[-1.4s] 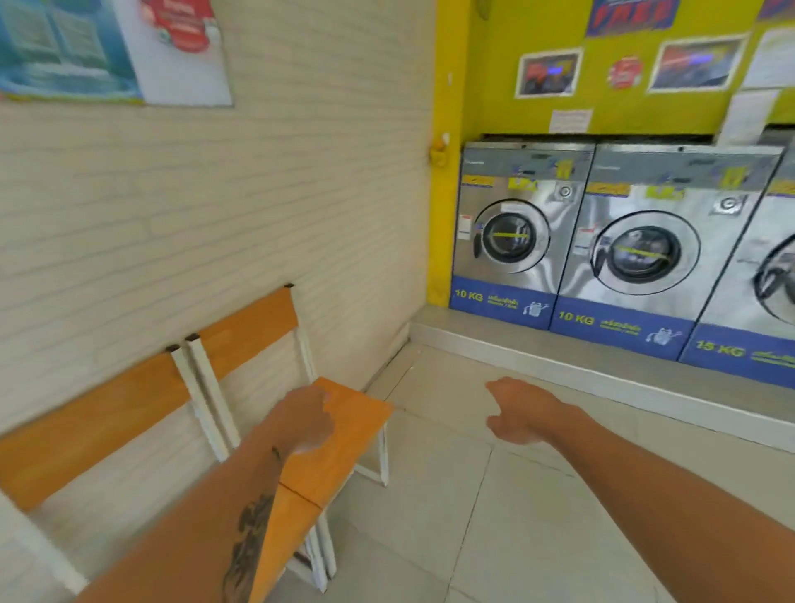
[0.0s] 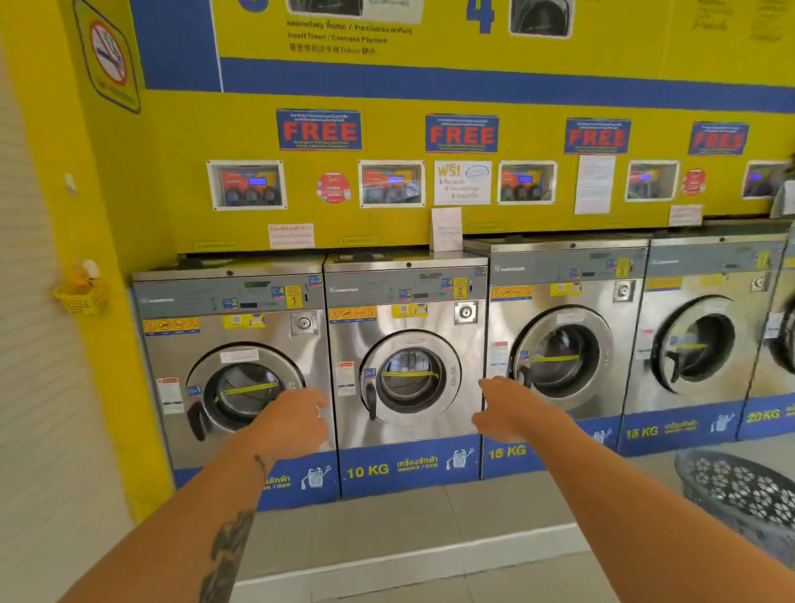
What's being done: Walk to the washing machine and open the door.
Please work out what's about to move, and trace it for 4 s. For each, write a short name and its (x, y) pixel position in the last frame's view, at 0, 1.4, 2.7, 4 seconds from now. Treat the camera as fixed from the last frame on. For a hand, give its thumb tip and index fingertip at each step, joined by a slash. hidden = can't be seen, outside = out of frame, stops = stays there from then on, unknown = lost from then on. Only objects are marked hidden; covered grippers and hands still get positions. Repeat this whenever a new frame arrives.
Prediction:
round steel washing machine door: (410, 378) (410, 378) (437, 396) (492, 386)
left hand: (317, 416)/(321, 410) (367, 350)/(370, 346) (429, 364)/(446, 356) (496, 354)/(500, 340)
right hand: (475, 410)/(481, 380) (387, 380)/(388, 382) (443, 418)/(447, 414) (519, 388)/(534, 367)

